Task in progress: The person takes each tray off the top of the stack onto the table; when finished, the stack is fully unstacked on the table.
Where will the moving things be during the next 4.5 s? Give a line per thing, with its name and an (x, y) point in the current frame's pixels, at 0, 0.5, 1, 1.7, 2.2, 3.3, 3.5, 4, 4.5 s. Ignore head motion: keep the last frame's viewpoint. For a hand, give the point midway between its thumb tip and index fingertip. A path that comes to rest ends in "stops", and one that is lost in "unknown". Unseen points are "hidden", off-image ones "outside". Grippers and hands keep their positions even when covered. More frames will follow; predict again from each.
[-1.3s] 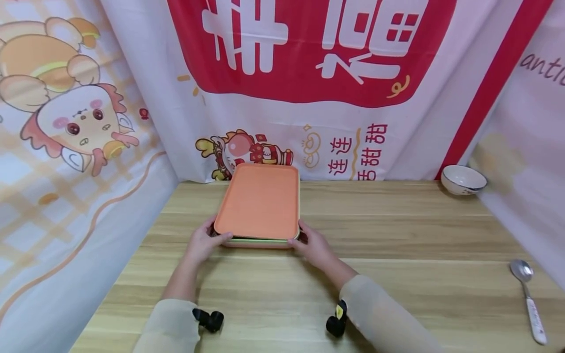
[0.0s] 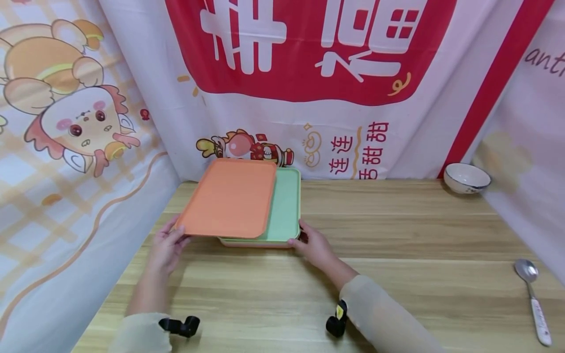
orange tray: (231, 197) (187, 203) (179, 214) (183, 220) stops
green tray: (282, 204) (282, 204) (282, 204) (282, 204) (282, 204) (282, 204) (255, 201) stops
left hand: (182, 218) (134, 231) (123, 238) (130, 246) (129, 245) (213, 226) (219, 229) stops
right hand: (290, 228) (290, 228) (290, 227) (290, 227) (289, 228) (290, 228) (290, 228) (288, 224) (287, 215)

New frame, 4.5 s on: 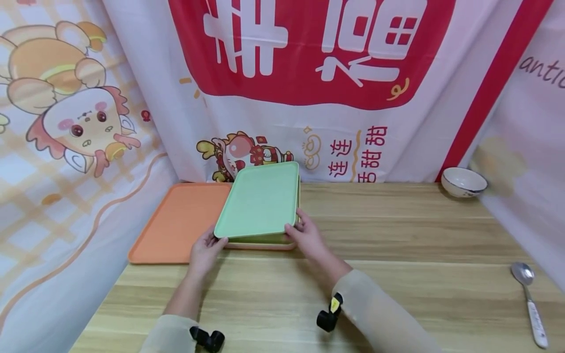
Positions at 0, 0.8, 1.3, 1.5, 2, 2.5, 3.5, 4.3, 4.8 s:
green tray: (260, 199) (280, 187) (324, 190) (335, 195) (341, 208) (339, 210) stops
yellow tray: (269, 238) (269, 238) (269, 238) (269, 238) (269, 238) (269, 238) (269, 238) (269, 238) (261, 207)
right hand: (287, 217) (315, 211) (360, 214) (371, 218) (376, 226) (373, 231) (334, 217) (293, 224) (292, 225)

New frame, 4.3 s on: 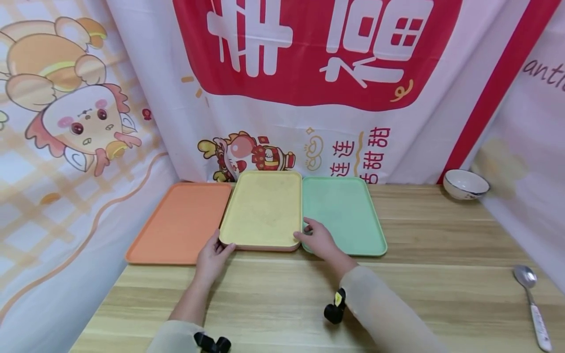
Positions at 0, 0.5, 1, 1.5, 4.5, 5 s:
yellow tray: (264, 208) (264, 208) (263, 205) (268, 202) hidden (421, 216)

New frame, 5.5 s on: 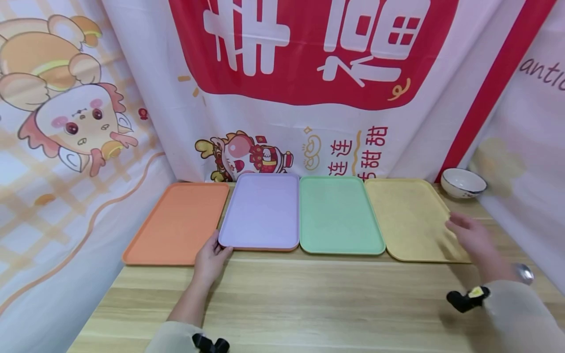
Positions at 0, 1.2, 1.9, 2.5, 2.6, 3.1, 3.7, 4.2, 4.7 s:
lavender tray: (262, 210) (262, 210) (262, 210) (262, 208) (262, 208) (268, 207) (307, 204) (325, 222) (327, 261)

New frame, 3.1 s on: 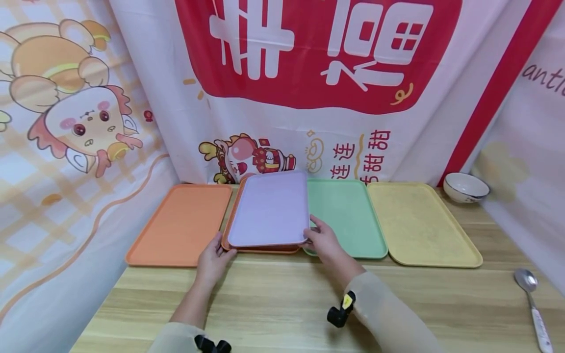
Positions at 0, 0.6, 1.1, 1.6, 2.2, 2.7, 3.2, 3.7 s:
lavender tray: (271, 209) (309, 206) (327, 224) (329, 263) (331, 296) (334, 308) (332, 308) (329, 309)
right hand: (303, 223) (349, 218) (380, 224) (381, 241) (376, 256) (369, 263) (364, 259) (360, 258)

